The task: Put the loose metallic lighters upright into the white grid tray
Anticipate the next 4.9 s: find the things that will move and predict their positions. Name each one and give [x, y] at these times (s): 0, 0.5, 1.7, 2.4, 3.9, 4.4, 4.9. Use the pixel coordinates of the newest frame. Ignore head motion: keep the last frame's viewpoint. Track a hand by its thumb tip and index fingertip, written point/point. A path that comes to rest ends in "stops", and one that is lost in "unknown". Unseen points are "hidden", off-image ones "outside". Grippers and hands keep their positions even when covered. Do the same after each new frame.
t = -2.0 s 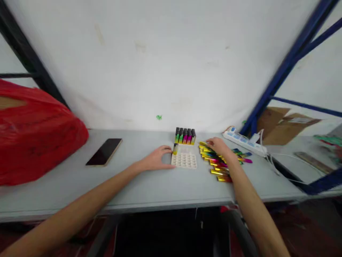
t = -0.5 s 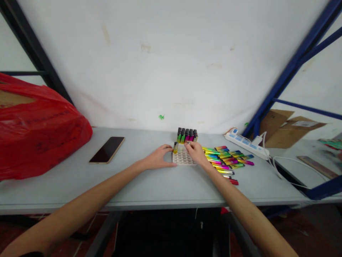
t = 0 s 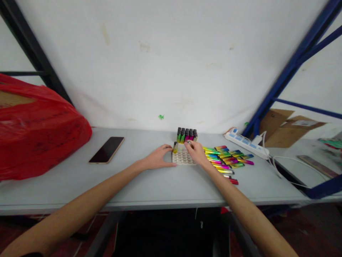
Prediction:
silver and gold lighter: [189, 143] [183, 153] [173, 148] [173, 148] [173, 148] hidden hidden
green and gold lighter: hidden hidden [212, 152] [211, 136] [180, 147] [175, 149] [174, 149]
right hand: [182, 142]/[189, 150] [176, 145]/[188, 152] [212, 155]/[213, 153] [210, 131]/[210, 138] [178, 144]/[184, 151] [174, 149]/[175, 148] [173, 151]/[174, 149]

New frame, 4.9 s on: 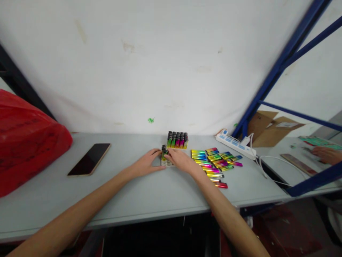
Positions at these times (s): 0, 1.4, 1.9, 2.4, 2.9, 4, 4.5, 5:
blue and gold lighter: hidden [192, 143] [185, 144] [183, 149] [171, 156] [164, 157] stops
right hand: [164, 157]/[165, 154] [190, 142]/[193, 146] [178, 142]/[182, 149] [176, 146]/[180, 154] [163, 154]/[175, 160] [187, 149]/[187, 152] [207, 156]/[207, 157] unknown

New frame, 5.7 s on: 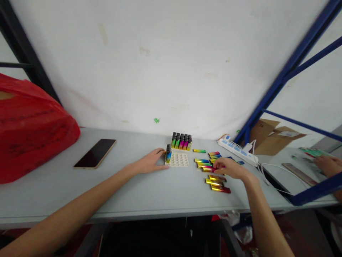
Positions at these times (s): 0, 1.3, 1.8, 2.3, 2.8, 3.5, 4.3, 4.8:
white grid tray: [178, 160] [178, 160] [178, 160] [178, 160] [174, 161] [177, 162] [176, 167] [176, 166]
magenta and gold lighter: [211, 169] [187, 146] [185, 149] [176, 155] [168, 160] [163, 159] stops
green and gold lighter: [199, 151] [199, 151] [199, 151] [199, 151] [199, 151] [197, 152] [190, 152] [187, 153]
right hand: [214, 172]/[214, 171] [181, 142]/[182, 151] [178, 146]/[184, 155] [171, 151]/[176, 158] [166, 165]/[170, 167] [198, 154]/[196, 151] [185, 144]/[185, 149] unknown

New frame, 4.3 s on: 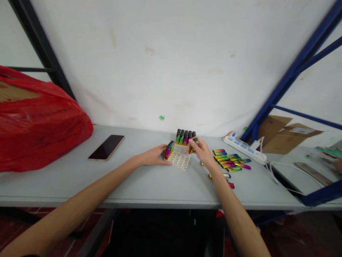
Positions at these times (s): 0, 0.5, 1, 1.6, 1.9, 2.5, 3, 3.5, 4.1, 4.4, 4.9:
green and gold lighter: [193, 145] [190, 147] [188, 149] [177, 148] stops
blue and gold lighter: hidden hidden hidden [207, 157] [207, 157] [207, 157] [201, 146] [188, 142] [190, 144] [185, 145] [179, 150]

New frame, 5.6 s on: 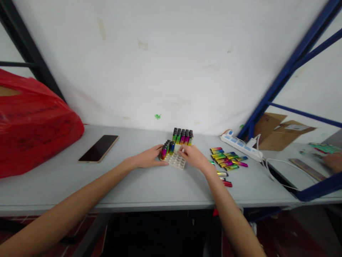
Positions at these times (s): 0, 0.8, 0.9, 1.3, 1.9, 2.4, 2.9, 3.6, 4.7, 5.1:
magenta and gold lighter: [204, 159] [199, 154] [199, 153] [190, 143] [185, 143] [183, 144] [176, 150] [171, 151] stops
pile of metallic lighters: [227, 161] [227, 161] [227, 161] [227, 161] [227, 161] [227, 161] [227, 161] [227, 161] [219, 158] [211, 159]
right hand: [179, 151]/[179, 153] [202, 157]/[200, 157] [201, 154]/[199, 154] [187, 142]/[190, 146] [179, 139]/[186, 150] [179, 142]/[184, 150] [174, 147]/[179, 154] [171, 156]/[173, 158] [231, 156]/[231, 148] [221, 161]/[217, 156]

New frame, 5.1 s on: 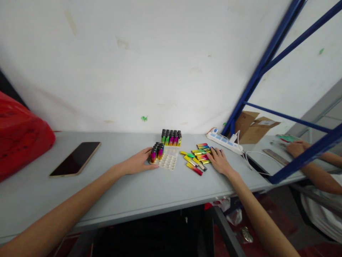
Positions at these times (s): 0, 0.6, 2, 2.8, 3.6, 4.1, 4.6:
magenta and gold lighter: hidden hidden [202, 158] [177, 141] [172, 146] [162, 156] [160, 156]
pile of metallic lighters: [199, 157] hidden [192, 154] stops

